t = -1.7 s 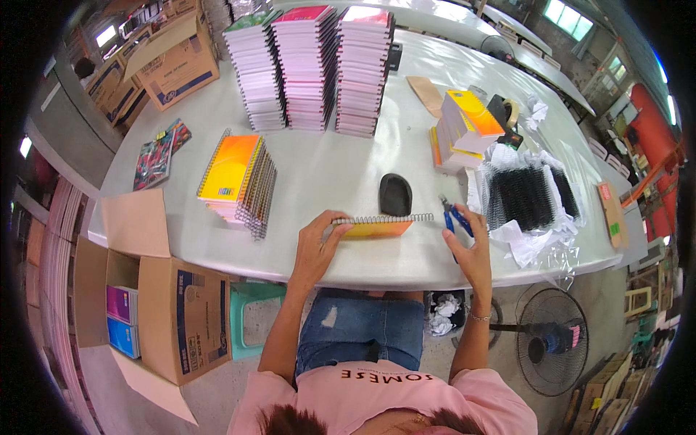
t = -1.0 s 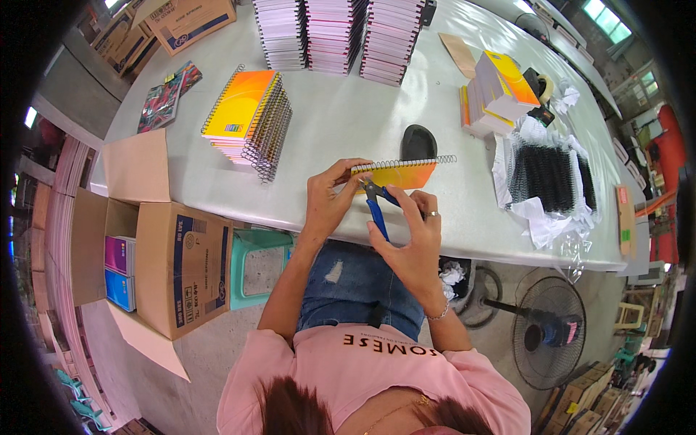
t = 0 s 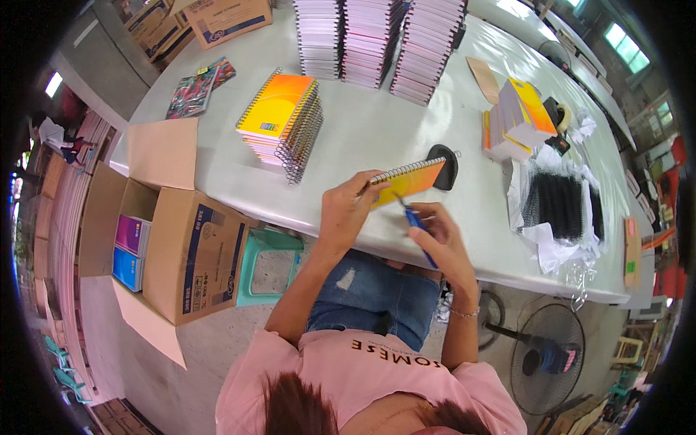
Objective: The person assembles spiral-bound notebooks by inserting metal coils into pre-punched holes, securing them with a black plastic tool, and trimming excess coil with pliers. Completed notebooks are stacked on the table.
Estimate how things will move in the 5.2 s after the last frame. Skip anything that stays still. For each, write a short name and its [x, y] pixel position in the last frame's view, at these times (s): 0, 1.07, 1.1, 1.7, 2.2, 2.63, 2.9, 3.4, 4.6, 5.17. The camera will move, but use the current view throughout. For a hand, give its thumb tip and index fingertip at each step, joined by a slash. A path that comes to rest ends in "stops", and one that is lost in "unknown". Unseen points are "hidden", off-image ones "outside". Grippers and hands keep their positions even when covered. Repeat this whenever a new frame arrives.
yellow-orange notebook: [409, 182] [283, 108] [282, 108] [282, 105] [278, 101] stops
yellow-orange notebook: [533, 105] [533, 105] [533, 105] [533, 105] [533, 105] [532, 105] [517, 97] [388, 187] [371, 206] [377, 197]
blue-handled pliers: [416, 225] [471, 200] [471, 201] [480, 194] [484, 202] stops
black metal spiral coil: hidden hidden hidden hidden hidden hidden hidden hidden [605, 191] [457, 202]
left hand: [379, 184]/[379, 171] [307, 86]/[303, 71] [307, 88]/[302, 71] [298, 85]/[301, 67] [283, 85]/[291, 58] [339, 178]/[353, 138] [394, 167]/[413, 129] [376, 181]/[382, 174] [400, 216]/[380, 194] [410, 208]/[391, 190]
right hand: [411, 228]/[411, 212] [463, 214]/[476, 196] [463, 214]/[475, 196] [473, 204]/[482, 190] [556, 139]/[559, 132] [538, 117]/[540, 124] [531, 119]/[538, 107] [571, 158]/[570, 153] [603, 190]/[606, 182] [460, 209]/[453, 190]

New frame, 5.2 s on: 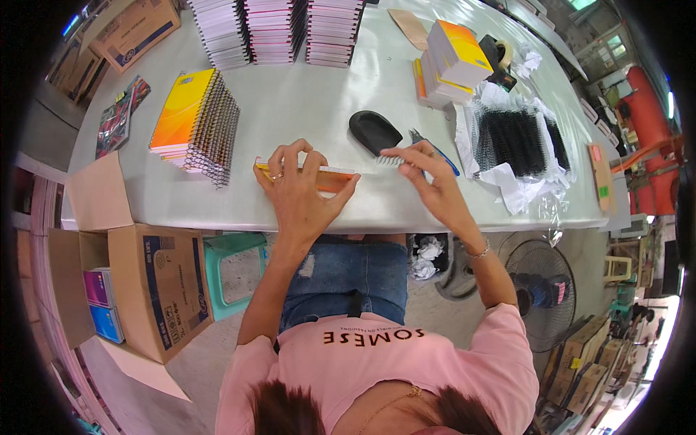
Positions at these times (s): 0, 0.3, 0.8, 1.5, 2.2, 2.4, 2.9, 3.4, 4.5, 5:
yellow-orange notebook: [310, 177] [307, 177] [307, 175] [305, 174] [302, 175] [299, 177] stops
black metal spiral coil: [398, 162] [379, 168] [384, 174] [380, 167] [386, 167] [393, 163] [392, 168] [394, 178] [392, 185] [386, 187]
left hand: [349, 180]/[323, 166] [348, 181]/[325, 166] [347, 180]/[324, 167] [344, 177]/[321, 163] [332, 172]/[318, 160] [325, 173]/[314, 160] [324, 174]/[314, 163] [321, 180]/[312, 166] [325, 182]/[313, 167] [324, 182]/[282, 151]
right hand: [403, 168]/[390, 150] [379, 177]/[367, 159] [369, 186]/[364, 169] [360, 172]/[360, 164] [344, 173]/[343, 157] [336, 170]/[337, 159] [334, 175]/[337, 159] [335, 183]/[335, 160] [334, 185]/[334, 167] [337, 185]/[336, 167]

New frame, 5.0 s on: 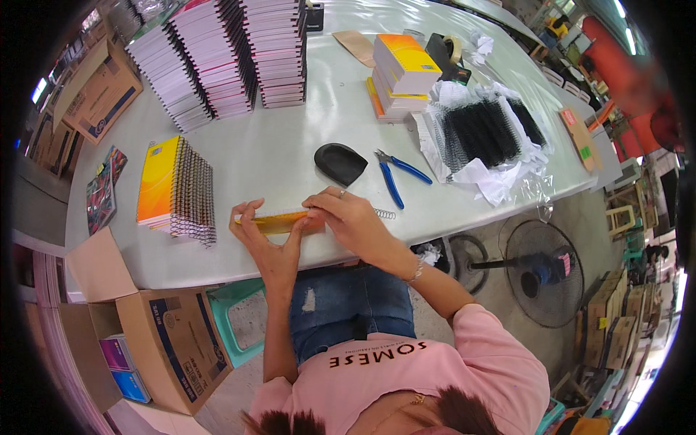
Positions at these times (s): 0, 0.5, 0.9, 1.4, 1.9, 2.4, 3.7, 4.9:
yellow-orange notebook: [281, 223] [296, 219] [301, 221] [303, 221] [305, 221] [302, 219] [311, 218] [305, 210]
blue-handled pliers: [396, 172] [396, 172] [396, 172] [396, 172] [396, 172] [396, 172] [396, 172] [299, 261]
black curved plastic tool: [340, 164] [326, 170] [339, 172] [351, 183] [347, 204] [340, 208] [337, 155] [346, 155]
black metal spiral coil: [361, 213] [364, 219] [371, 225] [366, 229] [355, 233] [344, 228] [316, 211] [301, 203]
left hand: [303, 220]/[258, 200] [317, 222]/[272, 199] [322, 227]/[280, 202] [323, 227]/[280, 201] [323, 229]/[280, 200] [322, 229]/[269, 188] [316, 221]/[273, 188] [280, 235]/[276, 216]
right hand: [315, 221]/[310, 205] [341, 200]/[335, 175] [350, 194]/[339, 176] [351, 212]/[354, 182] [361, 224]/[354, 207] [376, 235]/[355, 220] [336, 182]/[344, 145] [307, 278]/[298, 243]

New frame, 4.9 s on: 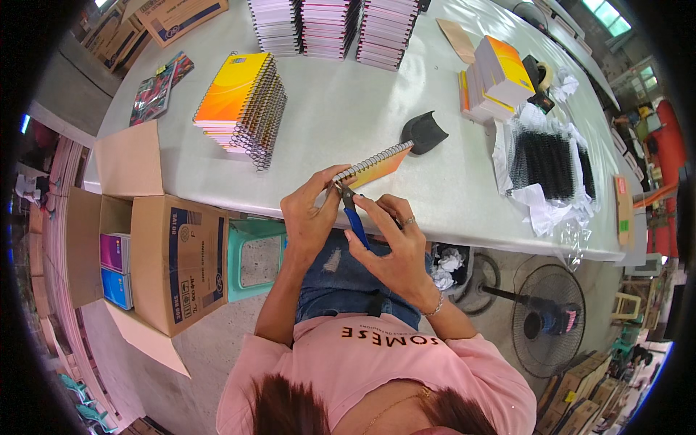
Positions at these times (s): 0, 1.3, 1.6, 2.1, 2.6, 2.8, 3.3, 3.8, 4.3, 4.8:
yellow-orange notebook: [373, 169] [220, 82] [231, 84] stops
yellow-orange notebook: [509, 63] [509, 63] [509, 63] [509, 63] [509, 63] [508, 64] [518, 64] [431, 112] [344, 175] [348, 175]
blue-handled pliers: [353, 214] [474, 169] [474, 169] [475, 169] [479, 175] stops
black metal spiral coil: [373, 160] [195, 72] [210, 76] stops
left hand: [338, 184]/[342, 164] [189, 92]/[181, 103] [196, 99]/[195, 111] [201, 102]/[198, 116] [192, 134]/[182, 133] [235, 160]/[227, 158] [402, 159]/[401, 153] [426, 112]/[415, 85] [339, 177]/[351, 167] [379, 183]/[357, 162]
right hand: [351, 235]/[359, 197] [468, 173]/[472, 161] [467, 172]/[472, 161] [470, 173]/[474, 162] [539, 103]/[538, 101] [522, 75]/[515, 81] [531, 77]/[536, 76] [460, 145]/[463, 137] [569, 165]/[572, 165] [591, 138]/[591, 132]

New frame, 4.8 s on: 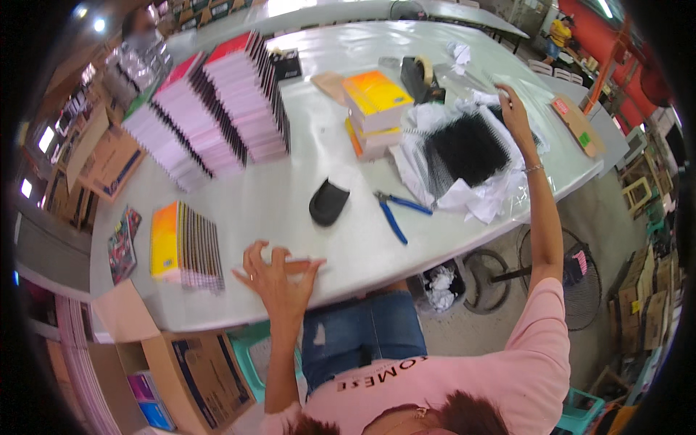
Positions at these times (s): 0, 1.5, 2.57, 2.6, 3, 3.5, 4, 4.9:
black curved plastic tool: [328, 202] [328, 202] [328, 202] [328, 202] [328, 202] [328, 202] [325, 204] [325, 247]
black metal spiral coil: [495, 89] [339, 239] [343, 235] [343, 235] [343, 243] [348, 248] [344, 240] [354, 263]
left hand: [315, 262]/[286, 255] [319, 251]/[296, 245] [301, 248]/[288, 240] [301, 248]/[288, 240] [302, 248]/[289, 240] [297, 251]/[264, 237] [302, 256]/[263, 244] [314, 261]/[254, 228]
right hand: [499, 94]/[496, 87] [332, 246]/[330, 240] [313, 246]/[309, 235] [313, 246]/[308, 234] [312, 245]/[306, 231] [312, 250]/[307, 237] [323, 222]/[326, 202] [338, 254]/[334, 244]

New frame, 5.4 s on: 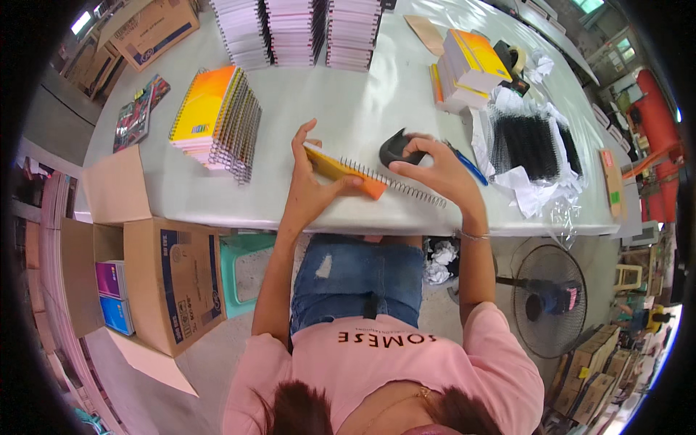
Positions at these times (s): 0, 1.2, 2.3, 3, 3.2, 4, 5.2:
yellow-orange notebook: [344, 173] [348, 178] [364, 172] [366, 168] [364, 167] [174, 60] [222, 102]
blue-handled pliers: [465, 163] [465, 163] [465, 165] [338, 200] [341, 202] [451, 165] [460, 173]
black curved plastic tool: [400, 150] [370, 170] [400, 127] stops
black metal spiral coil: [394, 184] [374, 187] [375, 161] [372, 155] [368, 153] [162, 35] [240, 103]
left hand: [361, 186]/[311, 126] [364, 191]/[324, 128] [339, 161]/[337, 154] [326, 174]/[338, 156] [328, 173]/[336, 155] [122, 63]/[123, 42] [247, 56]/[257, 63]
right hand: [395, 172]/[402, 169] [385, 178]/[390, 174] [453, 175]/[472, 153] [341, 224]/[346, 183] [341, 229]/[344, 194] [449, 177]/[451, 159] [504, 122]/[504, 111]

